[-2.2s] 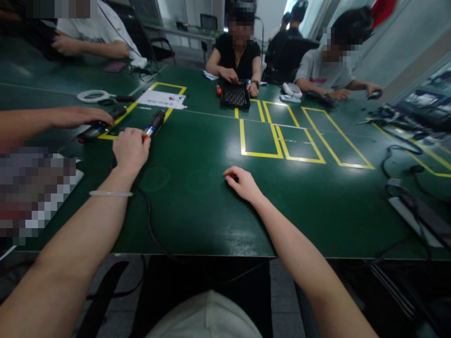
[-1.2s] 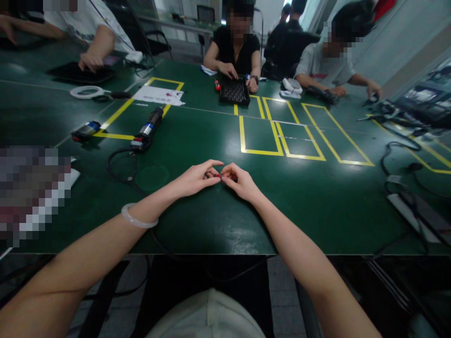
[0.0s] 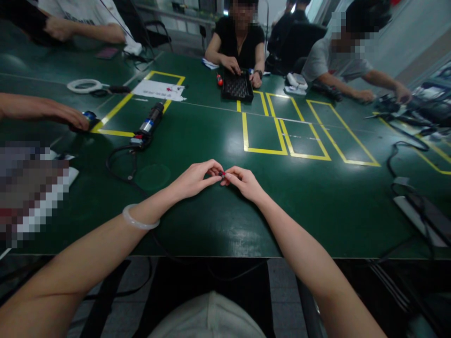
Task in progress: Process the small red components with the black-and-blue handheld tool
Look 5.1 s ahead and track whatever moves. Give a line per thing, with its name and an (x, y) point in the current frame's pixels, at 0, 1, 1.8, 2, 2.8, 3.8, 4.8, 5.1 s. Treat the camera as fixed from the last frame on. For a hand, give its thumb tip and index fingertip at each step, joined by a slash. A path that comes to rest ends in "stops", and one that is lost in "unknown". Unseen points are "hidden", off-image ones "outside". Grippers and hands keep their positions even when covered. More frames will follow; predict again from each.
black-and-blue corded electric screwdriver: (147, 126) (147, 126) (148, 125) (150, 124) (217, 153) (226, 158) (152, 125) (150, 123)
small red component: (223, 175) (224, 173) (223, 175) (222, 176) (225, 174) (221, 175) (151, 142) (149, 141)
left hand: (223, 178)/(222, 174) (222, 175)/(222, 173) (153, 146)/(134, 132) (154, 145)/(141, 133) (212, 176)/(210, 157) (223, 177)/(219, 163) (156, 143)/(142, 133) (152, 143)/(141, 128)

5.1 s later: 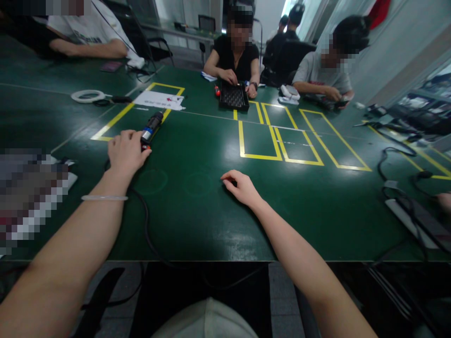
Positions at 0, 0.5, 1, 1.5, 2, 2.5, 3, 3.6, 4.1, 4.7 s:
black-and-blue corded electric screwdriver: (150, 131) (150, 129) (147, 130) (147, 132) (147, 132) (147, 132) (147, 132) (147, 132) (174, 142) (202, 152)
small red component: (148, 147) (147, 146) (162, 148) (178, 149) (217, 183) (219, 178) stops
left hand: (151, 149)/(141, 134) (151, 150)/(142, 143) (146, 146)/(138, 143) (176, 144)/(180, 145) (220, 182)/(217, 181) (220, 184)/(218, 177) (219, 179)/(217, 176) (202, 161)/(202, 157) unknown

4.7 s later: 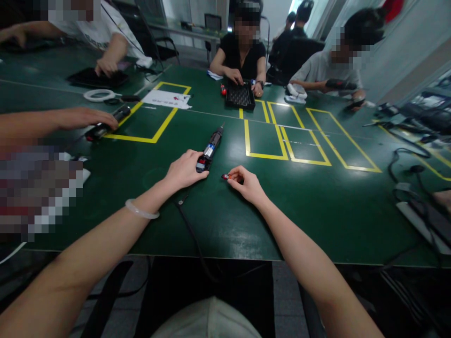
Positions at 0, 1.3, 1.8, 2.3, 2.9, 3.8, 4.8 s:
black-and-blue corded electric screwdriver: (209, 150) (230, 160) (190, 142) (148, 129) (149, 128) (147, 132) (147, 132)
small red component: (225, 177) (223, 178) (184, 157) (148, 144) (144, 140) (221, 184) (223, 179)
left hand: (207, 172)/(203, 156) (223, 180)/(221, 164) (188, 160)/(180, 146) (153, 146)/(141, 135) (150, 142)/(138, 140) (221, 186)/(228, 171) (222, 182)/(222, 179)
right hand: (228, 182)/(230, 177) (230, 181)/(226, 179) (232, 180)/(228, 180) (231, 180)/(228, 181) (231, 180)/(228, 181) (223, 188)/(221, 184) (224, 183)/(226, 179)

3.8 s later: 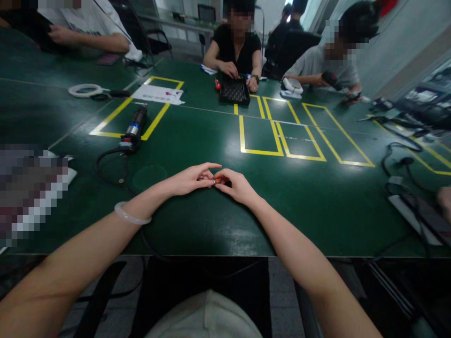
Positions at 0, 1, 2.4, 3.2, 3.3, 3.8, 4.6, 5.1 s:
black-and-blue corded electric screwdriver: (134, 129) (134, 129) (135, 125) (211, 153) (218, 156) (222, 160) (211, 152) (150, 129)
small red component: (214, 181) (216, 176) (217, 176) (218, 175) (218, 174) (218, 176) (203, 167) (146, 144)
left hand: (214, 183)/(222, 168) (215, 179)/(215, 177) (146, 147)/(131, 139) (207, 176)/(207, 157) (211, 180)/(213, 161) (214, 183)/(217, 163) (205, 170)/(202, 154) (152, 146)/(140, 136)
right hand: (216, 185)/(214, 182) (218, 181)/(219, 176) (218, 181)/(219, 178) (220, 179)/(222, 177) (220, 179)/(223, 177) (218, 181)/(219, 179) (226, 176)/(221, 174) (225, 177)/(222, 177)

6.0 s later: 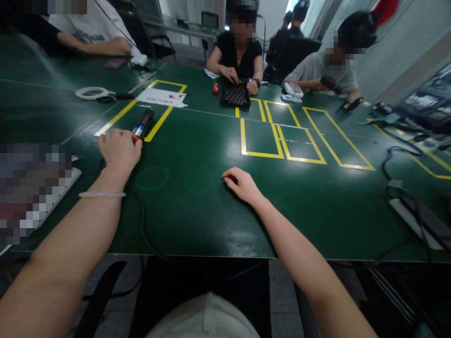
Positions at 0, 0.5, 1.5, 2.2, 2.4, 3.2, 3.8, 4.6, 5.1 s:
black-and-blue corded electric screwdriver: (142, 128) (140, 130) (140, 130) (140, 130) (140, 130) (141, 128) (149, 131) (214, 157) (221, 162)
small red component: (135, 140) (207, 174) (217, 176) (217, 175) (220, 177) stops
left hand: (141, 140)/(133, 139) (209, 172)/(215, 159) (214, 182)/(217, 174) (217, 175)/(215, 174) (218, 179)/(216, 178) (146, 148)/(124, 139) (157, 152)/(143, 141) (208, 181)/(208, 163) (214, 185)/(215, 168)
right hand: (226, 179)/(223, 180) (224, 181)/(218, 176) (220, 180)/(221, 177) (218, 184)/(220, 173) stops

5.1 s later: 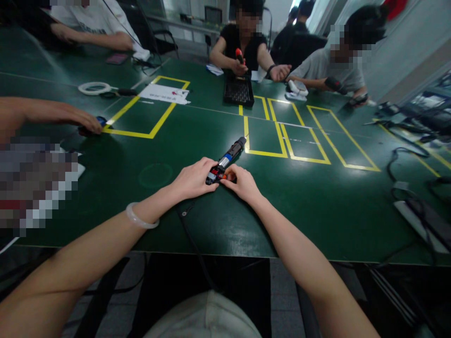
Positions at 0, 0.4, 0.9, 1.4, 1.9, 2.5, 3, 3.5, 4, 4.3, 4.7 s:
black-and-blue corded electric screwdriver: (225, 161) (226, 161) (227, 160) (213, 151) (164, 129) (152, 126) (150, 127) stops
small red component: (223, 177) (221, 177) (220, 176) (206, 166) (161, 144) (152, 142) (147, 137) (204, 161) (219, 179) (222, 175) (222, 176)
left hand: (217, 183)/(218, 166) (217, 184)/(217, 166) (221, 180)/(220, 163) (207, 169)/(205, 151) (167, 147)/(154, 134) (157, 146)/(146, 136) (152, 140)/(143, 138) (205, 158)/(209, 156) (219, 171)/(226, 166) (219, 175)/(224, 167) (220, 180)/(225, 176)

